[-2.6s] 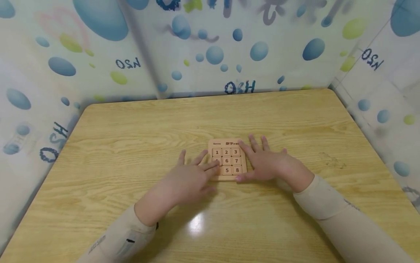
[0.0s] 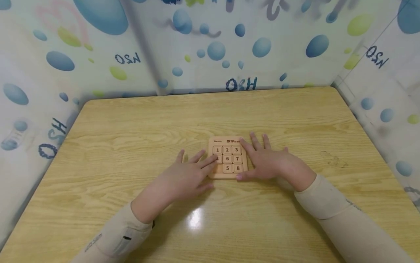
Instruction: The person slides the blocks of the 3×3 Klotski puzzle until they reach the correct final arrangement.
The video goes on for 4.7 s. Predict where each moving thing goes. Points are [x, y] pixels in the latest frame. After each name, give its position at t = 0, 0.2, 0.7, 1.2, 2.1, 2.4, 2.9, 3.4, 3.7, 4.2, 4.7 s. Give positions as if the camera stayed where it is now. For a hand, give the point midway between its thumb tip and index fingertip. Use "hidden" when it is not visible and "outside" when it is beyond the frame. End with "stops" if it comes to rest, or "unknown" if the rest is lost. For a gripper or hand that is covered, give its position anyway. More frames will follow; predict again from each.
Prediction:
left hand: [213, 174] [214, 174] [214, 174] [225, 174] [232, 180] [229, 181] [220, 180] [222, 182] stops

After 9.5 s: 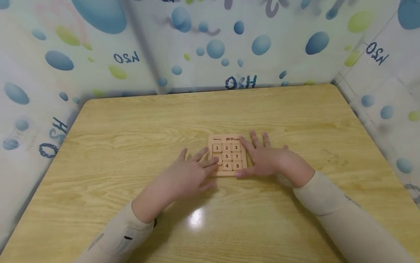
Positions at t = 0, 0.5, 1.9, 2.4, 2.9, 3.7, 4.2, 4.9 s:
wooden number 4 tile: [227, 166] [227, 166] [227, 166] [227, 166] [227, 166] [224, 157] [217, 157] [217, 157]
wooden number 5 tile: [226, 156] [226, 157] [217, 156] [217, 156] [217, 156] [217, 162] [217, 166] [217, 166]
wooden number 6 tile: [217, 160] hidden [227, 166] stops
left hand: [215, 176] [226, 173] [227, 180] [228, 179] [226, 178] [223, 168] [213, 169] [216, 183]

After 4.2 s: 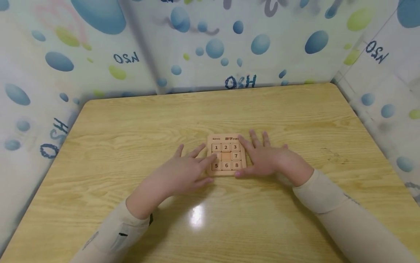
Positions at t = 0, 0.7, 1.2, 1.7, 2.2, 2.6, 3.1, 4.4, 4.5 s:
wooden number 6 tile: [226, 166] [226, 166] [226, 166] [226, 166] [226, 157] [226, 156] [226, 156] [232, 156] [236, 156]
wooden number 8 tile: [237, 165] [237, 165] [237, 165] [237, 165] [237, 165] [236, 165] [229, 166] stops
left hand: [212, 168] [215, 182] [218, 182] [227, 181] [228, 173] [230, 179] [225, 179] [231, 171] [228, 174]

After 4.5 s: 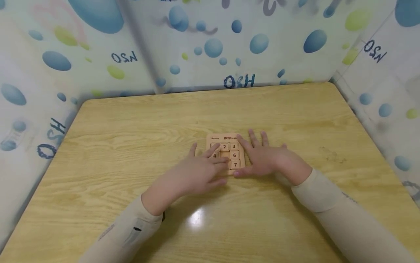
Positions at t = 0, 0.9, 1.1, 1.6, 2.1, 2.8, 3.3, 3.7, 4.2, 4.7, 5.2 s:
wooden number 4 tile: [215, 156] [215, 156] [215, 156] [215, 156] [215, 156] [215, 156] [215, 156] [215, 159] [215, 161] [215, 163] [216, 165]
wooden number 5 tile: hidden [222, 165] [225, 165] [225, 165] [225, 165] [224, 165] [225, 165] [225, 165] [226, 165] [226, 165] [225, 155]
wooden number 8 tile: [226, 165] [225, 155] [225, 155] [225, 155] [225, 155] [225, 155] [225, 155] [225, 155] [225, 156] [215, 156] [215, 156]
left hand: [227, 174] [216, 179] [223, 178] [232, 177] [223, 171] [219, 175] [218, 173] [212, 176] [225, 172] [224, 178] [217, 174]

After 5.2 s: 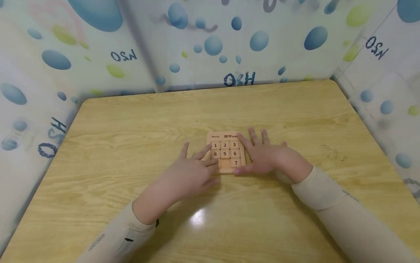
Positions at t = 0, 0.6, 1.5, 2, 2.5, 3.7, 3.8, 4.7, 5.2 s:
wooden number 4 tile: [215, 164] [218, 164] [223, 163] [225, 163] [225, 163] [225, 163] [225, 164] [234, 163] [234, 163]
wooden number 5 tile: [225, 154] [225, 154] [225, 154] [225, 154] [224, 154] [214, 155] [214, 155] [214, 155] [214, 165]
wooden number 6 tile: [235, 153] [235, 153] [235, 153] [235, 153] [235, 153] [224, 154] stops
wooden number 8 tile: [215, 154] [215, 154] [215, 154] [216, 159] hidden hidden hidden [216, 164] [224, 163]
left hand: [217, 173] [233, 175] [218, 176] [211, 173] [227, 169] [223, 164] [221, 169] [207, 174] [207, 174]

